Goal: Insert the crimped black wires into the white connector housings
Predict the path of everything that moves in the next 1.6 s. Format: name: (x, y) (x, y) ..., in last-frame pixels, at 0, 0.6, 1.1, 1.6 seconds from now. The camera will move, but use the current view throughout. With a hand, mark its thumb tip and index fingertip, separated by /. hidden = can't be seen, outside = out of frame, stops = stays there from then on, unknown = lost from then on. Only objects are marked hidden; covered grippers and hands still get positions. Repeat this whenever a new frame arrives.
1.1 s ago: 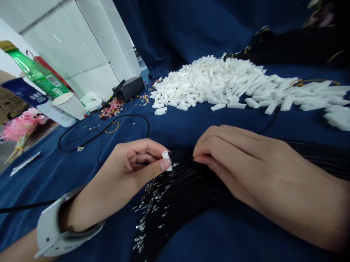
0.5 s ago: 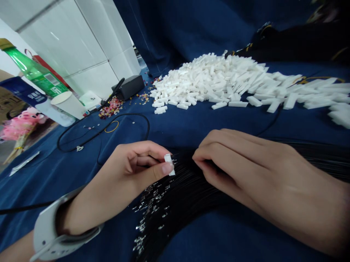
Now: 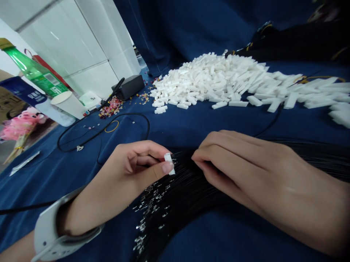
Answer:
right hand: (211, 162)/(199, 167) (199, 172)/(190, 171) (202, 172)/(207, 183) (204, 164)/(203, 179)

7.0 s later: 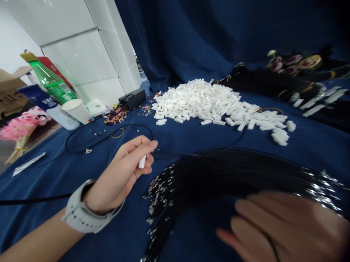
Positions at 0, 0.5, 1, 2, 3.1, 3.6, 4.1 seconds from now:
white connector housing: (142, 162) (147, 160) (146, 159) (154, 180) (155, 186) (150, 171) (153, 161)
crimped black wire: hidden (271, 182) (257, 161) (229, 116) (222, 123) hidden hidden
left hand: (166, 143)/(147, 154) (161, 142)/(153, 150) (156, 132)/(153, 151) (172, 161)/(174, 182) (175, 164)/(174, 192) (165, 154)/(161, 170) (166, 172)/(167, 153)

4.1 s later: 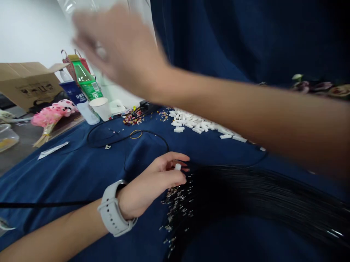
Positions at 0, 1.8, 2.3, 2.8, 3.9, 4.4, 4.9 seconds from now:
white connector housing: (178, 168) (198, 174) (197, 174) (195, 171) (197, 174) (206, 181) (200, 174)
crimped black wire: hidden hidden hidden (222, 173) hidden (212, 187) hidden
left hand: (192, 181)/(192, 162) (205, 173)/(202, 171) (204, 173)/(202, 173) (200, 169)/(199, 168) (204, 172)/(199, 172) (213, 181)/(214, 180) (205, 174)/(205, 174)

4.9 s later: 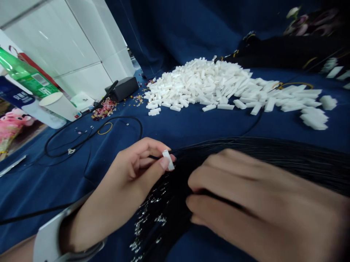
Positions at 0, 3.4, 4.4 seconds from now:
white connector housing: (168, 160) (160, 154) (164, 158)
left hand: (176, 159)/(174, 159) (167, 153)/(163, 151) (172, 156)/(169, 155)

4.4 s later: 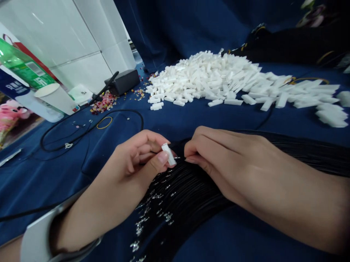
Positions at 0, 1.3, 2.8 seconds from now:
right hand: (199, 153)/(197, 166) (202, 157)/(191, 163) (191, 199)/(189, 189)

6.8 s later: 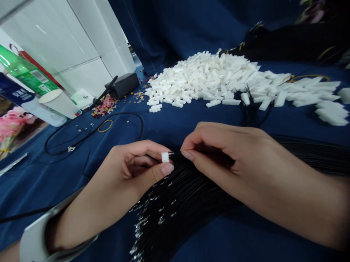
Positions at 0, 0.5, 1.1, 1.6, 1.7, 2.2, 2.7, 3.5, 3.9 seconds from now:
white connector housing: (165, 158) (171, 165) (164, 157) (165, 158) (167, 160) (167, 161) (171, 169) (166, 157) (160, 152)
left hand: (175, 168)/(176, 162) (180, 176)/(200, 162) (171, 165)/(176, 157) (173, 167)/(175, 159) (174, 168)/(177, 160) (176, 169)/(184, 163) (178, 175)/(196, 170) (173, 163)/(178, 158) (171, 159)/(171, 150)
right hand: (187, 147)/(188, 160) (190, 158)/(187, 168) (191, 195)/(196, 208) (196, 152)/(199, 165) (193, 152)/(196, 164) (192, 158)/(193, 169) (193, 161)/(194, 170) (197, 203)/(198, 218) (199, 158)/(201, 173)

